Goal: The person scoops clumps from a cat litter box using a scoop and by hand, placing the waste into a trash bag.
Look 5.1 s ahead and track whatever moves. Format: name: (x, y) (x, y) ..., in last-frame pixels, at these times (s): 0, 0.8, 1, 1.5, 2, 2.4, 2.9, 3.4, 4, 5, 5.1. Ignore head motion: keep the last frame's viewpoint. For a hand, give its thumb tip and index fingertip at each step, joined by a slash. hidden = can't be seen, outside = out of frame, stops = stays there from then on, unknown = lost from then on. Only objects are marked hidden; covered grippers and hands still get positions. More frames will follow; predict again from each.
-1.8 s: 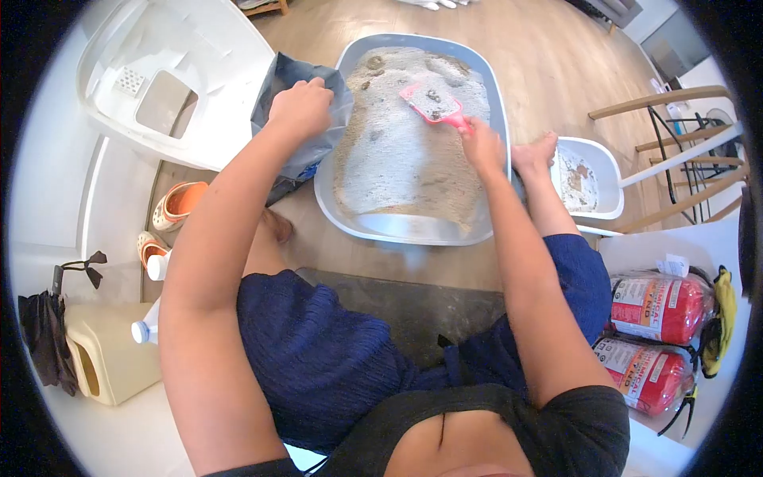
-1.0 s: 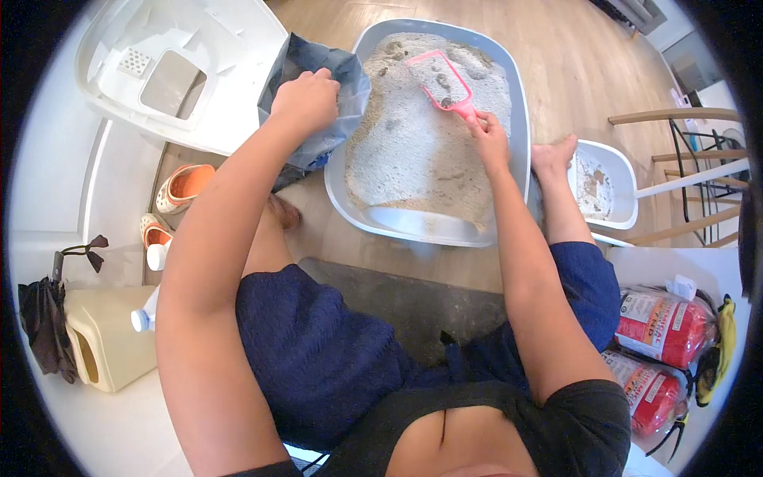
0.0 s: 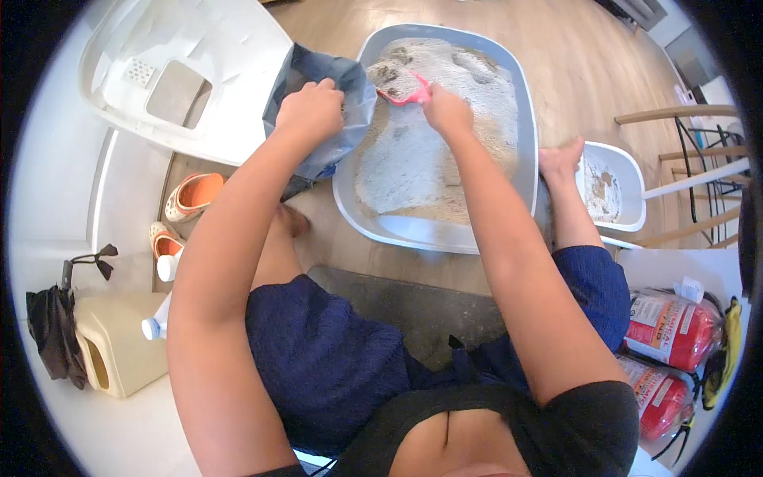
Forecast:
pink litter scoop: (401, 85) (416, 90) (405, 81) (422, 86) (432, 88) (400, 71) (407, 71) (451, 91) (479, 111) (421, 141) (431, 133)
gray-blue plastic waste bag: (320, 114) (321, 112) (323, 109) (325, 109) (322, 106) (321, 105) (322, 103) (306, 107) (321, 125) (327, 130) (329, 129)
left hand: (332, 112)/(334, 106) (324, 112)/(331, 105) (324, 112)/(330, 106) (325, 111)/(332, 104) (327, 112)/(329, 107) (325, 115)/(327, 109) (330, 113)/(333, 106) (365, 104)/(372, 97) (373, 79)/(381, 67) (350, 83)/(360, 70) (348, 85)/(357, 73)
right hand: (428, 102)/(436, 97) (450, 93)/(452, 88) (442, 82)/(441, 78) (458, 103)/(458, 97) (474, 98)/(473, 95) (436, 76)/(438, 71) (447, 88)/(448, 80) (490, 122)/(496, 115) (514, 147)/(520, 139) (447, 167)/(451, 159) (460, 158)/(462, 147)

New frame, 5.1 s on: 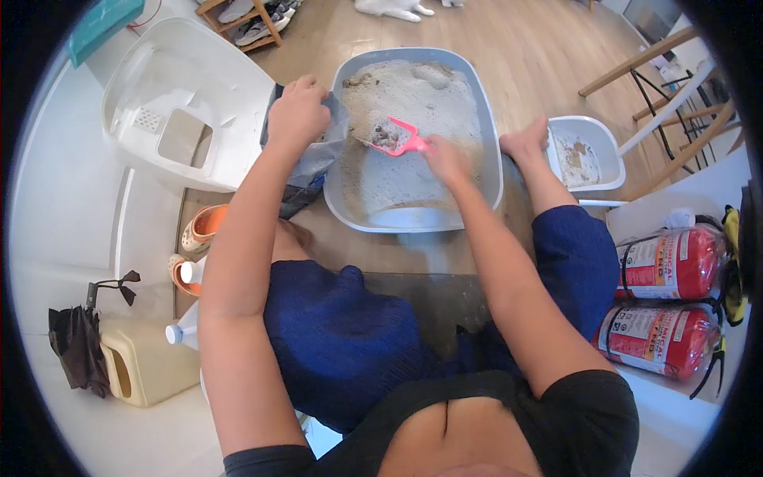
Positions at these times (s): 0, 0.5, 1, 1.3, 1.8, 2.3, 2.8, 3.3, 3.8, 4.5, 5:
pink litter scoop: (396, 136) (370, 115) (392, 101) (424, 87) (457, 111) (413, 110) (412, 118) (411, 118) (413, 119) (317, 98) (318, 103)
left hand: (318, 106)/(324, 96) (285, 124)/(290, 112) (266, 138)/(270, 130) (290, 126)/(292, 118) (298, 135)/(304, 125) (309, 131)/(311, 123) (303, 130)/(312, 118) (307, 128)/(310, 118) (306, 130)/(311, 120) (284, 134)/(284, 125) (281, 137)/(282, 128)
right hand: (424, 151)/(425, 142) (395, 106)/(393, 102) (427, 115)/(429, 107) (458, 110)/(461, 102) (480, 125)/(479, 122) (445, 137)/(449, 128) (446, 142)/(449, 132) (447, 143)/(450, 133) (449, 143)/(452, 132) (364, 100)/(362, 97) (375, 109)/(369, 106)

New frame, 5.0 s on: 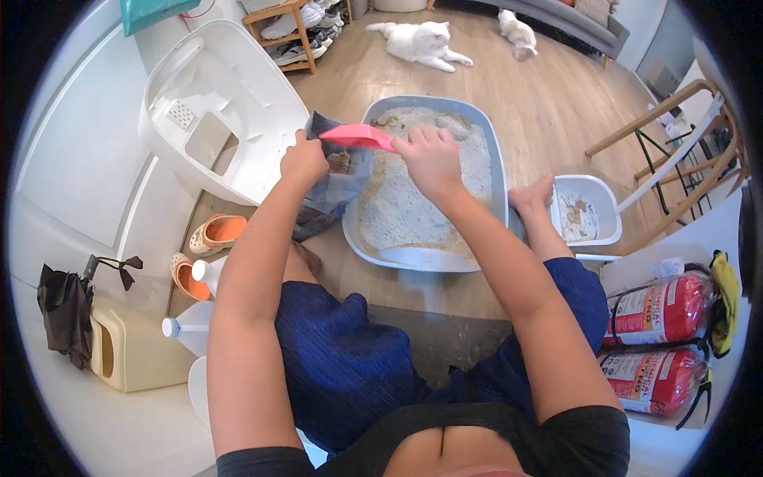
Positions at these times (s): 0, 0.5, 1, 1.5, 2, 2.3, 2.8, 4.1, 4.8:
pink litter scoop: (358, 137) (463, 176) (478, 243) (441, 227) (441, 177) (458, 195) (472, 167) (446, 222) (442, 215)
left hand: (315, 162)/(316, 153) (315, 163)/(318, 153) (340, 161)/(341, 150) (339, 164)/(342, 157) (343, 167)/(345, 161) unknown
right hand: (408, 152)/(403, 148) (493, 177)/(495, 174) (495, 227)/(498, 229) (449, 233)/(454, 235) (456, 171)/(466, 169) (482, 179)/(482, 178) (488, 174)/(490, 176) (464, 236)/(467, 227) (479, 232)/(481, 224)

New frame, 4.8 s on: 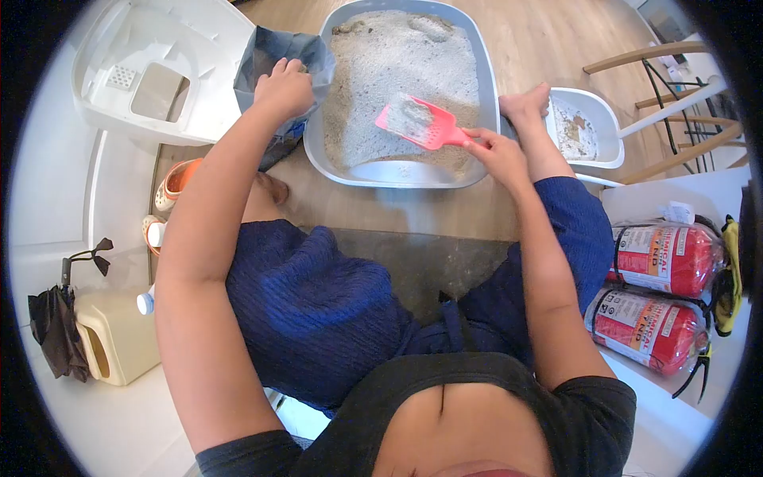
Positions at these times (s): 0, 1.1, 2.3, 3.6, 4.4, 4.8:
pink litter scoop: (421, 123) (402, 99) (385, 116) (359, 138) (363, 126) (358, 123)
right hand: (467, 142)/(469, 133) (445, 130)/(446, 118) (433, 128)/(429, 120) (397, 116)/(395, 111) stops

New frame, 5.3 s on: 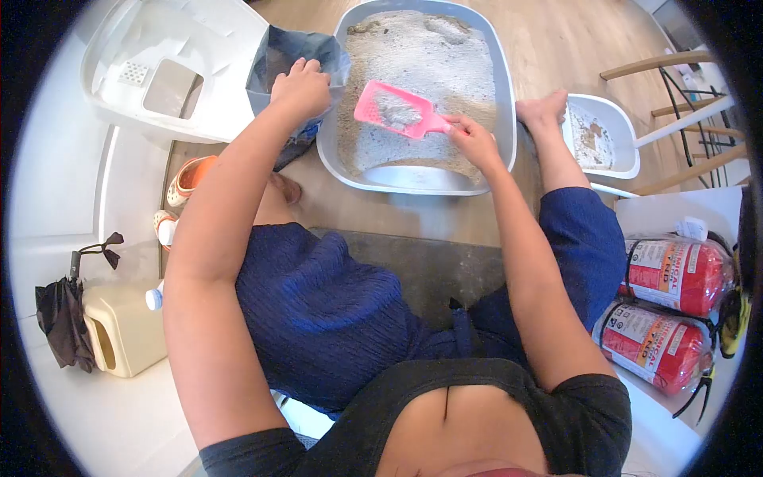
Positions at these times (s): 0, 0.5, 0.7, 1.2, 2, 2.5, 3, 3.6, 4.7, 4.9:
pink litter scoop: (398, 111) (406, 109) (413, 102) (420, 97) (292, 41) (435, 39) (477, 159) (445, 114) (460, 141) (447, 151)
gray-blue plastic waste bag: (298, 83) (297, 82) (298, 81) (297, 81) (277, 81) (285, 88) (294, 92) stops
left hand: (316, 92)/(325, 84) (316, 95)/(322, 86) (317, 95)/(322, 87) (313, 97)/(322, 88) (305, 93)/(306, 95) (297, 101)/(297, 99) (341, 152)/(331, 153) (326, 173)/(325, 175) (333, 150)/(330, 165) (332, 150)/(333, 160)
right hand: (443, 130)/(442, 125) (452, 128)/(453, 120) (455, 126)/(457, 117) (461, 122)/(464, 111) (365, 47)/(351, 43) (474, 70)/(475, 63) (509, 157)/(507, 146) (451, 120)/(456, 113) (503, 141)/(497, 121) (472, 162)/(471, 145)

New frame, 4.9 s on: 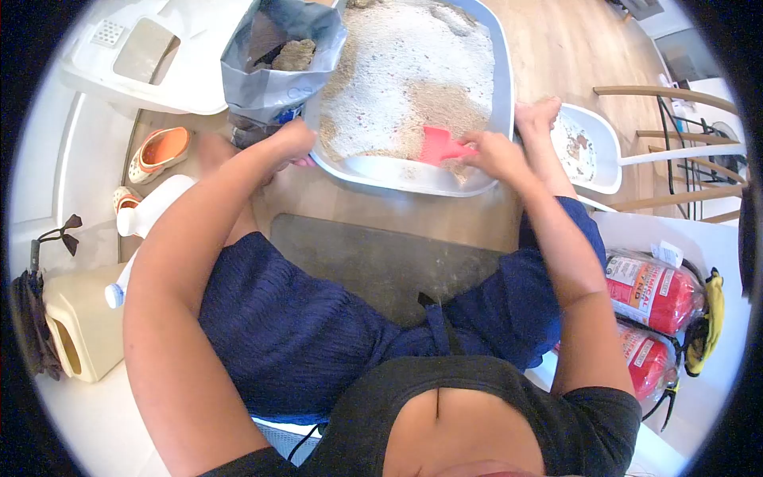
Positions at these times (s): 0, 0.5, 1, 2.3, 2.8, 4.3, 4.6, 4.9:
pink litter scoop: (440, 147) (392, 137) (418, 78) (418, 117) (481, 144) (323, 25) (369, 27) (497, 68)
left hand: (315, 132)/(313, 143) (314, 141)/(317, 145) (329, 155)/(331, 161) (331, 151)/(327, 160) (334, 150)/(325, 162) (334, 149)/(323, 165) (334, 152)/(320, 156) (329, 148)/(311, 130)
right hand: (466, 162)/(465, 143) (407, 141)/(409, 135) (462, 85)/(466, 89) (462, 158)/(463, 141) (517, 175)/(520, 162) (414, 70)/(388, 49) (436, 82)/(419, 62) (534, 111)/(531, 95)

